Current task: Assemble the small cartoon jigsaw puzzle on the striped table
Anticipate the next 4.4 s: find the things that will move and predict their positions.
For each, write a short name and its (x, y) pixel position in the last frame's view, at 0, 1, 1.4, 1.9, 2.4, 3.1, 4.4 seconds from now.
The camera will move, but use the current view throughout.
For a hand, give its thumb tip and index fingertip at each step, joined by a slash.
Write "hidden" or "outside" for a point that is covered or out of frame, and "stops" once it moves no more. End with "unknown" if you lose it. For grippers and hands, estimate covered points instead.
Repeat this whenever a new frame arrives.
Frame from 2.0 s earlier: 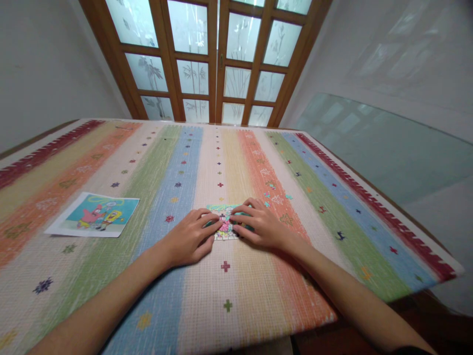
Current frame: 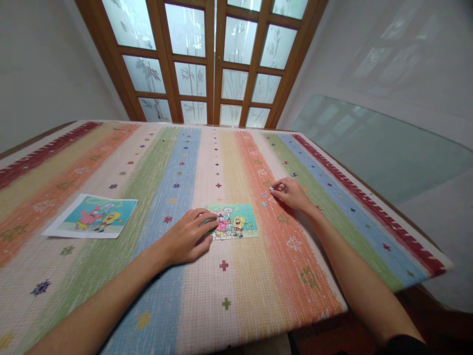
small turquoise jigsaw piece: (271, 188) (226, 213) hidden hidden hidden hidden hidden
small turquoise jigsaw piece: (264, 204) (264, 204) (264, 204) (264, 204) (264, 204) (264, 203) (230, 220)
left hand: (210, 236)/(222, 226) (211, 237)/(223, 228) (211, 237)/(223, 228) (211, 236)/(224, 224) (211, 236)/(223, 225) (210, 236)/(224, 224) (208, 232)/(211, 230)
right hand: (271, 190)/(272, 191) (229, 216)/(225, 217) (229, 227)/(222, 224) (227, 226)/(221, 222) (225, 228)/(219, 222) (266, 205)/(264, 205) (236, 222)/(230, 226)

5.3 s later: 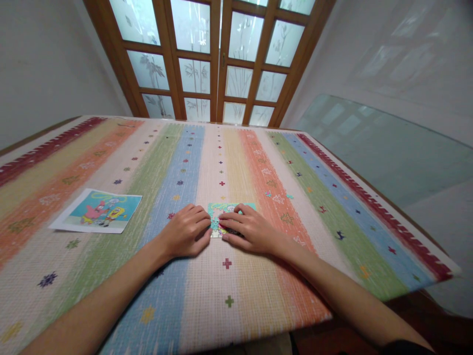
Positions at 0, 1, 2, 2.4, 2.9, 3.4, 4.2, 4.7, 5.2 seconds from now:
left hand: (212, 228)/(212, 231) (211, 229)/(218, 227) (212, 229)/(219, 226) (215, 223)/(222, 216) (217, 221)/(222, 216) (216, 220)/(219, 218) (215, 219)/(217, 219) stops
right hand: (222, 238)/(218, 230) (223, 237)/(219, 224) (225, 232)/(219, 218) (230, 226)/(224, 220) (226, 229)/(220, 222) stops

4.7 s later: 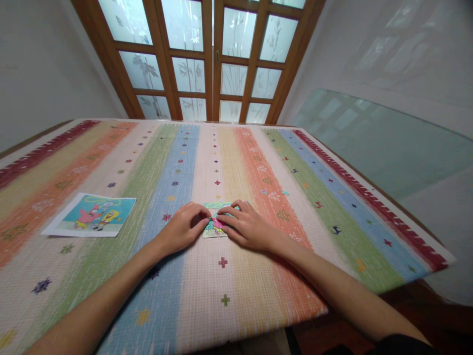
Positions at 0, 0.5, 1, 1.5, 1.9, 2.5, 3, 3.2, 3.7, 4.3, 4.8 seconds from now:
left hand: (207, 220)/(210, 220) (209, 221)/(212, 221) (210, 218)/(212, 219) (208, 217)/(211, 217) (208, 218)/(211, 216) (207, 214)/(208, 214) (214, 222)/(214, 222) (216, 222)/(218, 224) (211, 225)/(215, 217) stops
right hand: (222, 229)/(216, 223) (220, 231)/(216, 224) (216, 240)/(213, 233) (215, 240)/(211, 234) (216, 242)/(212, 235) (217, 244)/(211, 237) (225, 226)/(219, 225) (225, 228)/(221, 228) (221, 228)/(218, 221) (225, 222)/(219, 214) (221, 225)/(220, 215)

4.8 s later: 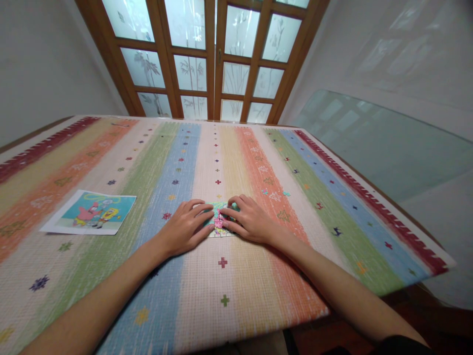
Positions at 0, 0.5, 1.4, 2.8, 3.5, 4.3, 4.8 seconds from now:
small turquoise jigsaw piece: (265, 193) (265, 193) (265, 193) (265, 193) (264, 193) (264, 193) (255, 194)
left hand: (212, 226)/(217, 216) (212, 225)/(217, 216) (207, 227)/(208, 205) (204, 224)/(207, 206) (207, 222)/(210, 220) (205, 222)/(210, 203) (206, 222)/(210, 204)
right hand: (222, 225)/(220, 214) (221, 225)/(220, 215) (235, 235)/(229, 202) (243, 233)/(233, 202) (251, 200)/(247, 194) (265, 193)/(266, 195) (257, 194)/(258, 196)

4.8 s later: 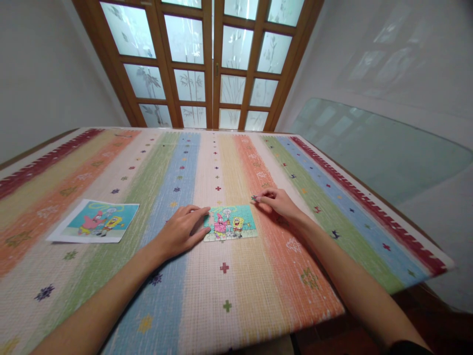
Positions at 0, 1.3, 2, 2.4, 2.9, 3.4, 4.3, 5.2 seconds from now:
small turquoise jigsaw piece: (254, 199) (220, 226) (217, 228) (216, 229) hidden hidden hidden hidden
left hand: (207, 228)/(210, 210) (217, 230)/(222, 226) (213, 229)/(216, 233) (213, 228)/(215, 234) (205, 228)/(211, 227) (204, 235)/(205, 239) (205, 232)/(208, 231) (206, 232)/(210, 230)
right hand: (256, 199)/(258, 201) (222, 231)/(225, 233) (222, 234)/(219, 234) (220, 235)/(220, 234) (222, 230)/(222, 231) (223, 236)/(219, 233) (220, 235)/(213, 225) (218, 239)/(215, 227)

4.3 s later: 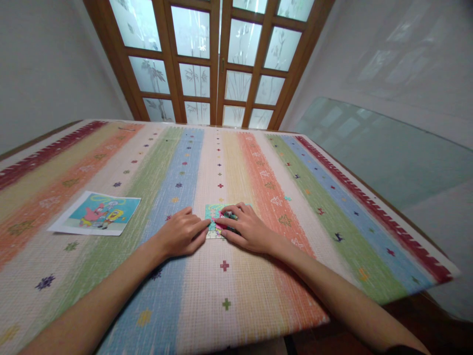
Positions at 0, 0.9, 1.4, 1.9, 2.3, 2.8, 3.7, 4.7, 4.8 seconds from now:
small turquoise jigsaw piece: (287, 198) (287, 198) (287, 198) (288, 198) (288, 198) (287, 199) (236, 210) hidden hidden
right hand: (221, 233)/(214, 223) (219, 237)/(217, 225) (227, 226)/(221, 219) (290, 199)/(283, 198) (291, 199)/(286, 200) (288, 200)/(289, 200) (240, 214)/(235, 214) (224, 230)/(215, 223) (222, 230)/(213, 220)

